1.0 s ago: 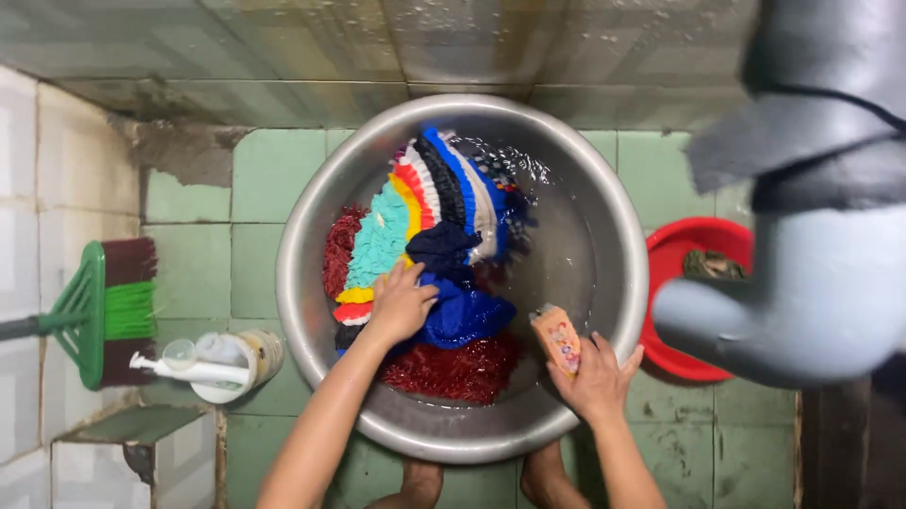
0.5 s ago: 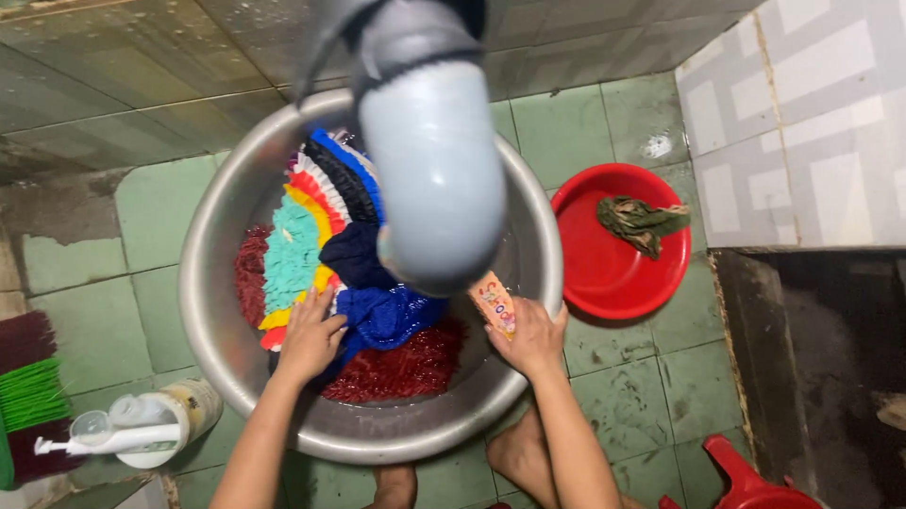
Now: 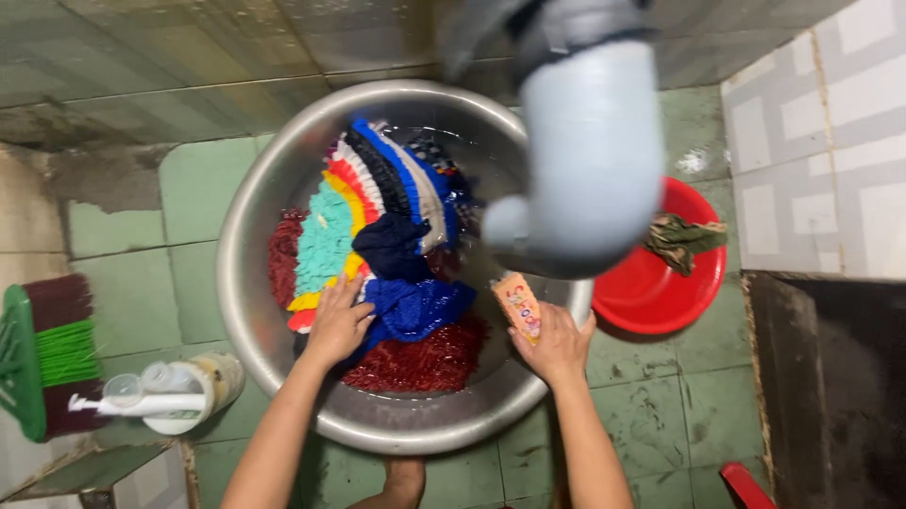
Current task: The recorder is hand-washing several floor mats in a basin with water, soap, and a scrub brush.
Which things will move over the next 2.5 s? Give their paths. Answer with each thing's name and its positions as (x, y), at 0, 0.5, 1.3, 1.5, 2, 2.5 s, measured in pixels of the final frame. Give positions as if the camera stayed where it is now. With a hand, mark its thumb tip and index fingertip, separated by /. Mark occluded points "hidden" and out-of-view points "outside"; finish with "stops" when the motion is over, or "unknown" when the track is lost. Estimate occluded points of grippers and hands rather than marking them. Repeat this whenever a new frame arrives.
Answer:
orange scrub brush: (518, 305) (520, 307) (517, 298) (517, 302) (526, 313) (533, 347)
bright blue cloth: (416, 307) (416, 307) (416, 307) (416, 307) (437, 299) (456, 311)
left hand: (370, 320)/(372, 309) (370, 318)/(370, 309) (358, 335)/(358, 323) (363, 317)/(358, 308) (470, 323)/(477, 311) (445, 318)/(444, 279)
right hand: (513, 331)/(541, 303) (514, 332)/(542, 305) (515, 326)/(544, 302) (515, 330)/(543, 305) (522, 334)/(519, 293) (559, 389)/(544, 376)

